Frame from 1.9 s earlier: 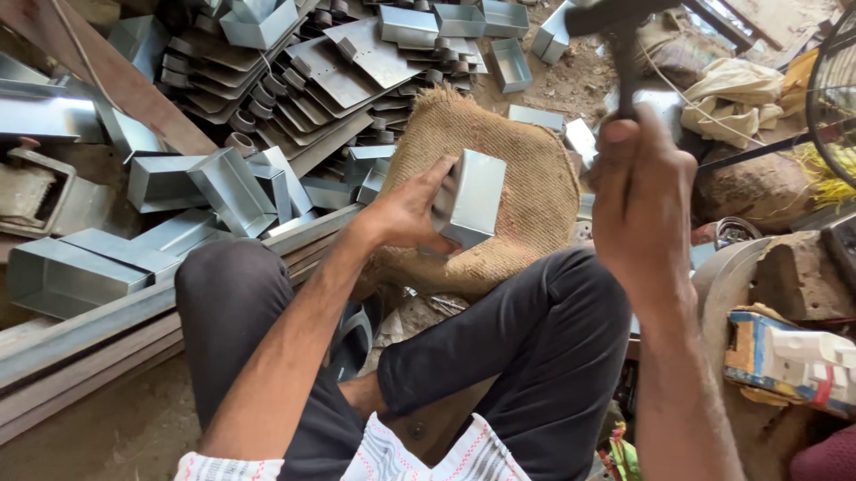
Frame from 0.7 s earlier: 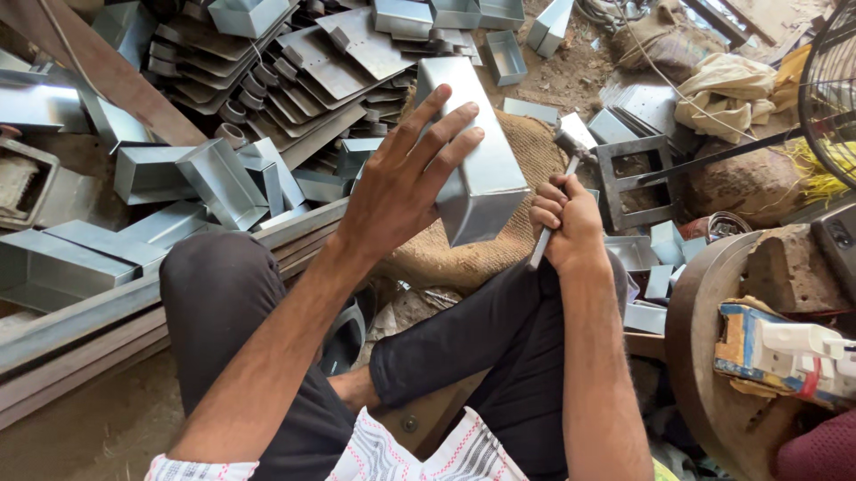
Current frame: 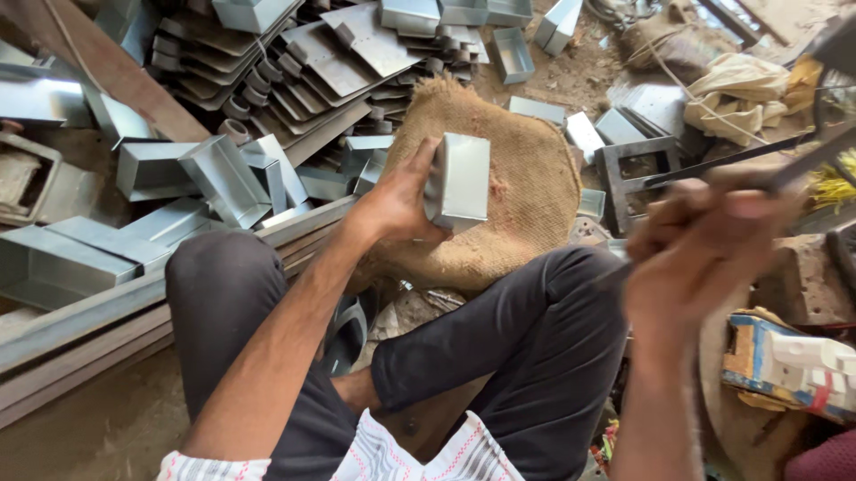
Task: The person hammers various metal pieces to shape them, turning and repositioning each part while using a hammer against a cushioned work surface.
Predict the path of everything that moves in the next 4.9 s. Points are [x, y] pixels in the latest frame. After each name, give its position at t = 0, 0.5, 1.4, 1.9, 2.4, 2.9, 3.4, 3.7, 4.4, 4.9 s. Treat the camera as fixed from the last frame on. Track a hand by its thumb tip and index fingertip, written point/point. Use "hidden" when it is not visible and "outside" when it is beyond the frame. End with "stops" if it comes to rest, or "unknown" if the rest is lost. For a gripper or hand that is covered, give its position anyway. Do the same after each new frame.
rectangular sheet metal box: [459, 180] [460, 177] [460, 178] [463, 180] [464, 179] [489, 183] [470, 155] [458, 173] [453, 199] [456, 201]
ball-peen hammer: [789, 167] [729, 146] [645, 75] [648, 69] [559, 97] [580, 168] [580, 189] [585, 189] [576, 191] [545, 218]
left hand: [445, 242]/[436, 133] [448, 236]/[440, 135] [446, 239]/[438, 130] [446, 240]/[439, 127] [442, 239]/[436, 132] [455, 204]/[480, 138] [441, 171]/[483, 144] [437, 184]/[474, 141] [448, 229]/[430, 189] [458, 233]/[428, 195]
right hand: [732, 209]/[688, 208] [672, 189]/[635, 200] [623, 125]/[601, 152] [608, 126]/[588, 142] [558, 140]/[543, 166] [603, 151]/[577, 172] [596, 171]/[578, 187] [602, 172]/[581, 187] [566, 203]/[550, 224] [532, 243]/[544, 241]

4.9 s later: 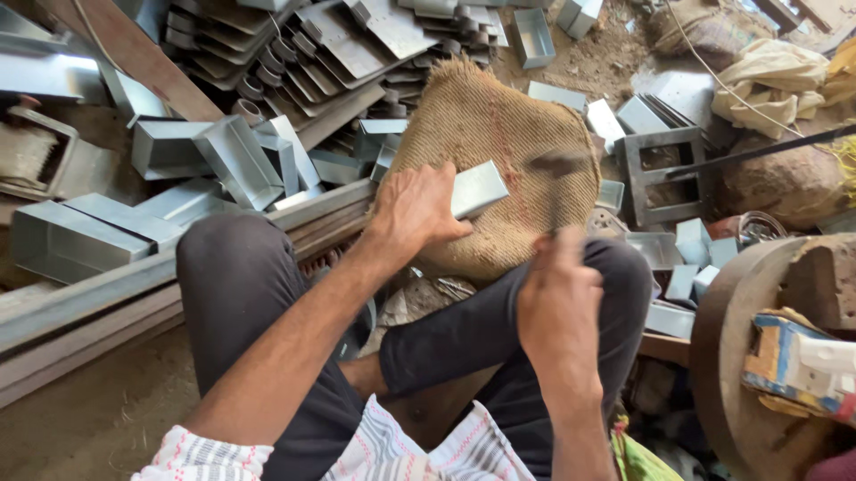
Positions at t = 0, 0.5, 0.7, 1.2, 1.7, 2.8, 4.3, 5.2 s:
rectangular sheet metal box: [464, 194] [463, 196] [463, 194] [463, 194] [456, 197] [460, 142] [465, 130] [463, 127]
ball-peen hammer: [556, 214] [559, 223] [568, 211] [594, 157] [576, 189] [581, 192] [627, 212] [531, 216]
left hand: [466, 226]/[437, 187] [463, 227]/[438, 190] [463, 227]/[438, 189] [464, 226]/[435, 191] [471, 227]/[443, 179] [483, 190]/[423, 100] stops
right hand: [542, 239]/[554, 238] [530, 245]/[542, 240] [565, 234]/[560, 239] [580, 190]/[565, 201] [565, 202]/[550, 219] [576, 206]/[548, 216] [592, 242]/[584, 237] [511, 234]/[523, 229]

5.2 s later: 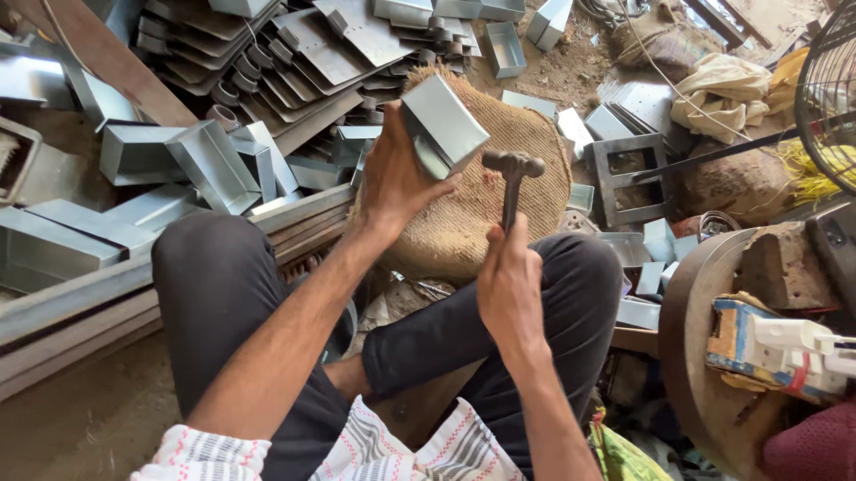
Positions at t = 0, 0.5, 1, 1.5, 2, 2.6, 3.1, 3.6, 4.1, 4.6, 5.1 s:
ball-peen hammer: [510, 211] [645, 215] [650, 206] [586, 190] [513, 198] [498, 213] [501, 199] [618, 211] [570, 202] [526, 217] [505, 214]
left hand: [465, 183]/[403, 102] [460, 180]/[404, 103] [463, 180]/[408, 105] [460, 184]/[406, 105] [458, 188]/[404, 109] [458, 173]/[398, 102] [456, 181]/[386, 99] [456, 185]/[400, 105] [457, 184]/[399, 103] [458, 177]/[408, 108] [460, 176]/[409, 104]
right hand: [491, 229]/[502, 224] [551, 228]/[551, 219] [584, 226]/[567, 234] [546, 221]/[529, 225] [509, 215]/[501, 222] [495, 234]/[494, 240] [495, 220]/[504, 220] [563, 227]/[544, 238] [540, 235]/[532, 236] [518, 240]/[518, 243] [506, 232]/[512, 237]

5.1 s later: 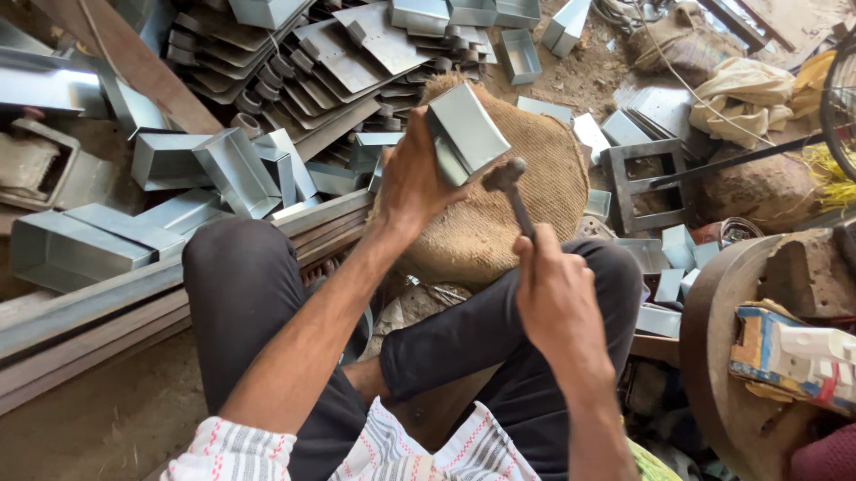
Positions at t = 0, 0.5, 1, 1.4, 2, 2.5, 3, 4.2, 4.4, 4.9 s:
rectangular sheet metal box: [465, 134] [462, 128] [467, 129] [468, 128] [465, 126] [463, 131] [436, 139] [454, 146] [466, 158] [451, 169]
ball-peen hammer: [522, 216] [509, 210] [505, 208] [628, 193] [564, 192] [605, 130] [511, 169] [506, 139] stops
left hand: [476, 179]/[425, 108] [477, 171]/[428, 108] [475, 187]/[424, 109] [475, 189]/[418, 107] [476, 185]/[421, 104] [478, 184]/[425, 102] [435, 119]/[390, 80] [487, 170]/[431, 84] [443, 127]/[444, 96] [432, 131]/[436, 128]
right hand: [523, 234]/[529, 239] [514, 230]/[519, 235] [509, 222]/[521, 219] [576, 221]/[575, 214] [539, 211]/[540, 211] [594, 149]/[583, 150] [516, 187]/[516, 168] [460, 198]/[489, 140] [476, 190]/[508, 133] [486, 174]/[521, 129]

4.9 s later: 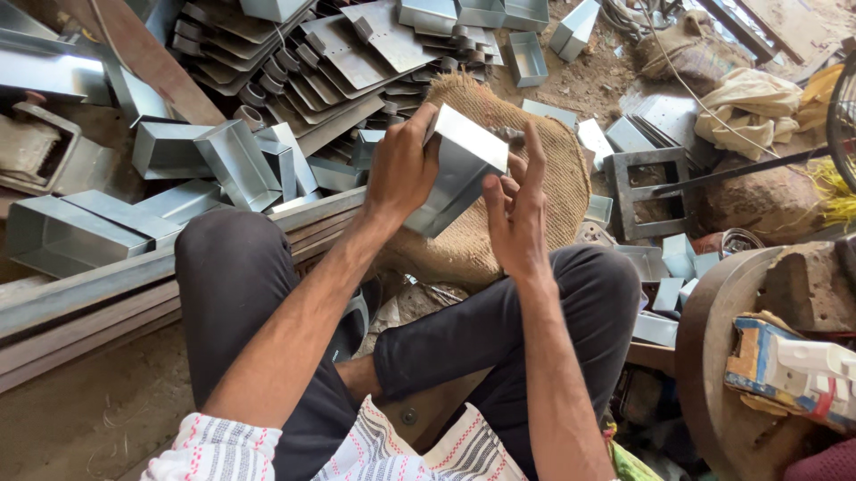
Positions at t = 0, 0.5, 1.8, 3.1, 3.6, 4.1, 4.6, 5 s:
rectangular sheet metal box: [455, 168] [413, 193] [408, 210] [462, 156] [448, 216] [462, 195] [456, 184] [470, 181]
ball-peen hammer: [508, 139] [509, 172] [461, 254] [533, 288] [544, 333] [583, 376] [612, 393] [586, 393]
left hand: [438, 129]/[441, 127] [398, 168]/[404, 145] [414, 177]/[409, 177] [429, 127]/[431, 118] [414, 204]/[423, 185] [431, 193]/[427, 153] [422, 181]/[429, 139] [430, 189]/[437, 138]
right hand: [490, 175]/[527, 131] [498, 200]/[514, 186] [469, 287]/[484, 294] [528, 332]/[516, 344] [528, 367]/[522, 371] [553, 391]/[540, 388] [570, 407]/[553, 401] [557, 407]/[543, 402]

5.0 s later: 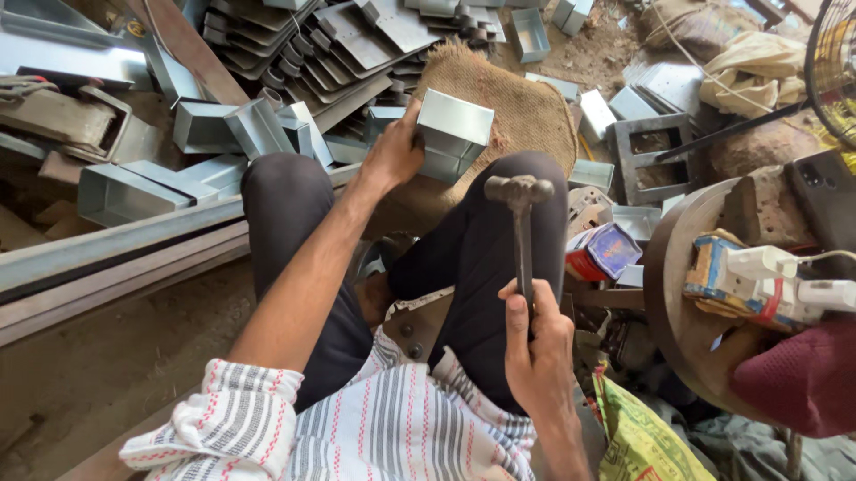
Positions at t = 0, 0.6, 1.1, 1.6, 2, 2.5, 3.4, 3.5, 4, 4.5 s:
rectangular sheet metal box: [452, 134] [414, 86] [441, 120] [453, 138] [461, 135] [463, 135] [471, 144] [475, 142] [464, 133] [462, 148]
ball-peen hammer: [523, 251] [566, 228] [562, 203] [570, 139] [534, 153] [531, 147] [604, 194] [512, 183] [566, 210] [562, 146]
left hand: [417, 143]/[420, 95] [393, 100]/[392, 97] [417, 120]/[417, 95] [415, 147]/[421, 96] [423, 144]/[427, 95] [423, 141]/[430, 100] [431, 151]/[438, 112] [433, 156]/[435, 107] [466, 110]/[468, 105] [456, 141]/[462, 130]
right hand: [515, 291]/[508, 296] [550, 275]/[534, 278] [557, 246]/[546, 248] [562, 192]/[556, 188] [528, 191]/[535, 200] [531, 189]/[536, 178] [538, 217]/[550, 219] [505, 216]/[527, 192] [553, 243]/[540, 254] [548, 180]/[546, 185]

